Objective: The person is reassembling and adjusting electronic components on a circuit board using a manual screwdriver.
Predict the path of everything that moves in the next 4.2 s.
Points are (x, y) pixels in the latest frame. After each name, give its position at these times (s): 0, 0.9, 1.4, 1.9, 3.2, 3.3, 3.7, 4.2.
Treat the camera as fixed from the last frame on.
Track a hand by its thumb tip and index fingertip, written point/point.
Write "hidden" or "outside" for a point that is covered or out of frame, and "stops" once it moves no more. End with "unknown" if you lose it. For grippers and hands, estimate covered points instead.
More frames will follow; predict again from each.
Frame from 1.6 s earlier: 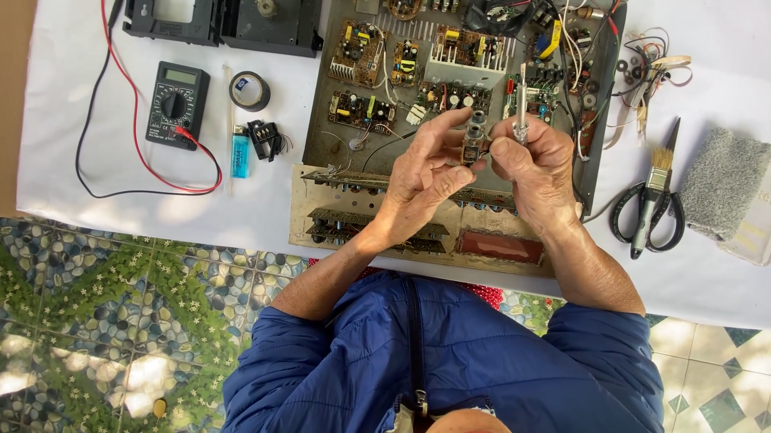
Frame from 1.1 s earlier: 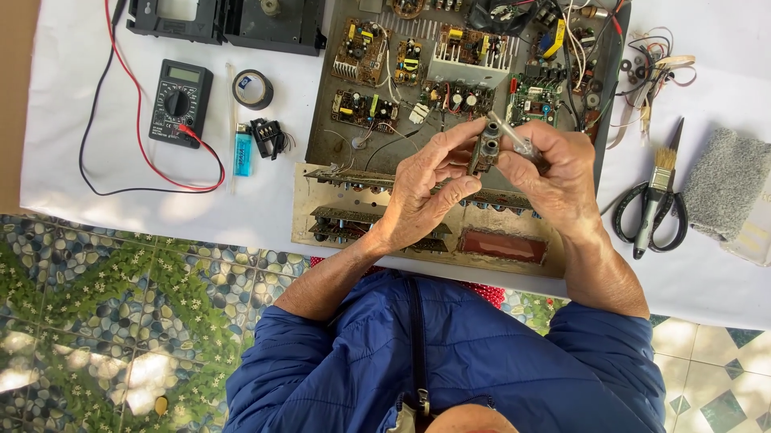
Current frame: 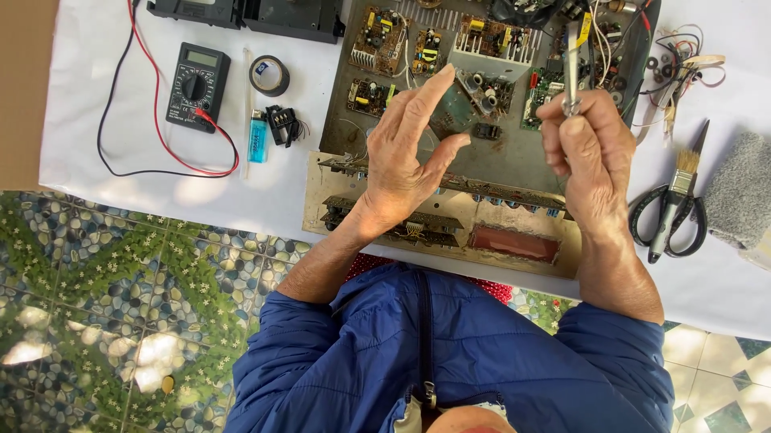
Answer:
clear-handled tester screwdriver: (571, 87) (520, 119) (526, 121) (575, 118) (561, 125) stops
small circuit board with two black jack sockets: (459, 101) (439, 72) (474, 66) (517, 48) (531, 40) (532, 43) (528, 43) (522, 51)
left hand: (469, 130)/(447, 80) (415, 73)/(444, 78) (448, 62)/(478, 64) (492, 48)/(516, 59) (511, 72)/(537, 40) (511, 71)/(536, 37) (511, 72)/(531, 44) (507, 70)/(525, 48)
right hand: (572, 122)/(546, 116) (522, 126)/(538, 126) (526, 138)/(532, 124) (561, 139)/(574, 116) (549, 146)/(561, 129) (543, 149)/(554, 134) (551, 146)/(558, 136) (563, 146)/(565, 135)

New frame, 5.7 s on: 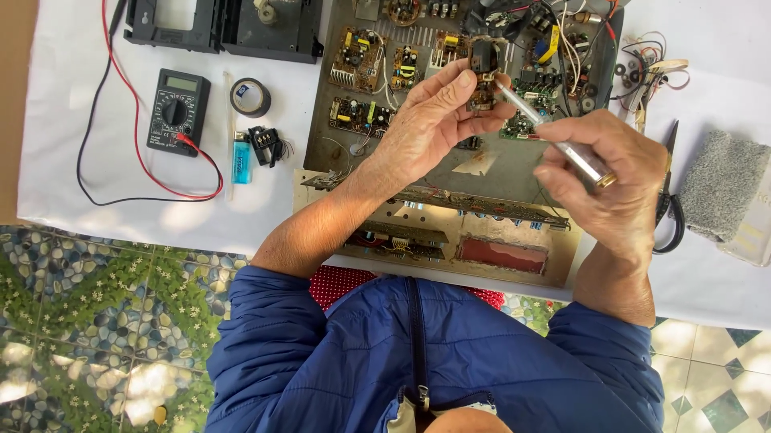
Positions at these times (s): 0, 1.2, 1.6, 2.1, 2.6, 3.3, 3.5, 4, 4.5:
clear-handled tester screwdriver: (549, 130) (563, 141) (564, 148) (577, 141) (561, 145) (553, 155) stops
small circuit board with two black jack sockets: (485, 73) (490, 84) (494, 83) (492, 88) stops
left hand: (466, 83)/(491, 75) (471, 88)/(506, 87) (472, 95)/(502, 80) (470, 86)/(508, 87) (468, 83)/(511, 87) (465, 79)/(512, 76) (466, 82)/(513, 77) (467, 86)/(510, 82) (466, 84)/(506, 94)
right hand: (536, 162)/(546, 135) (577, 161)/(611, 152) (569, 162)/(573, 154) (598, 161)/(608, 138) (567, 161)/(573, 152) (546, 180)/(567, 168) stops

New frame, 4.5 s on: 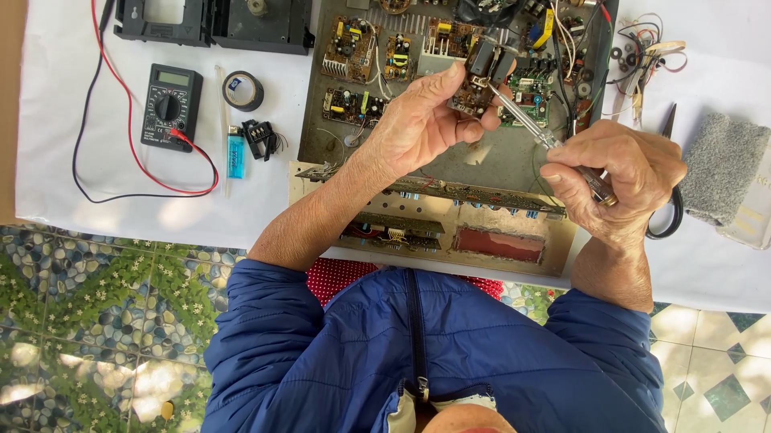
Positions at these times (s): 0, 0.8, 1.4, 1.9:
clear-handled tester screwdriver: (549, 143) (550, 149) (562, 141) (570, 140)
small circuit board with two black jack sockets: (482, 77) (487, 81) (494, 82) (500, 78)
left hand: (458, 69)/(499, 79) (465, 78)/(503, 80) (475, 90)/(501, 77) (481, 101)/(496, 57)
right hand: (543, 166)/(559, 152) (538, 177)/(561, 163) (553, 163)/(571, 151) (566, 155)/(578, 146)

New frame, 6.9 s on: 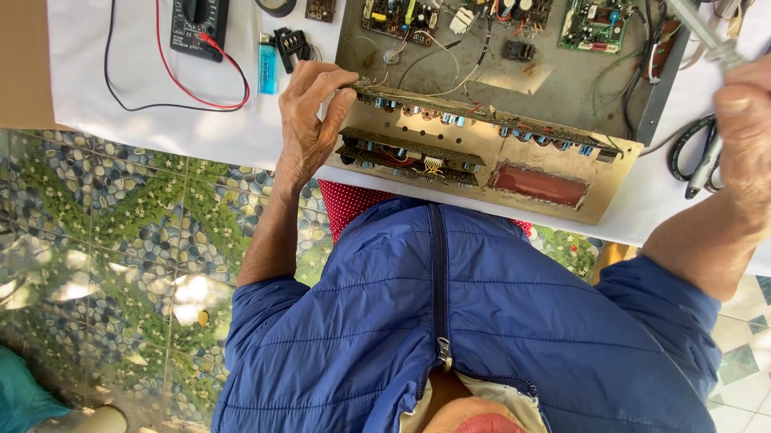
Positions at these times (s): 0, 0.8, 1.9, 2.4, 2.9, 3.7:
clear-handled tester screwdriver: (720, 51) (652, 103) (655, 84) (648, 86) (646, 86) (602, 89)
left hand: (352, 90)/(357, 77) (344, 101)/(348, 63) (350, 108)/(351, 67) (348, 110)/(353, 72) (345, 112)/(351, 76) (348, 113)/(345, 69)
right hand: (725, 90)/(717, 78) (682, 111)/(664, 122) (699, 98)/(665, 102) (690, 99)/(657, 103) (688, 95)/(653, 108) (616, 94)/(613, 101)

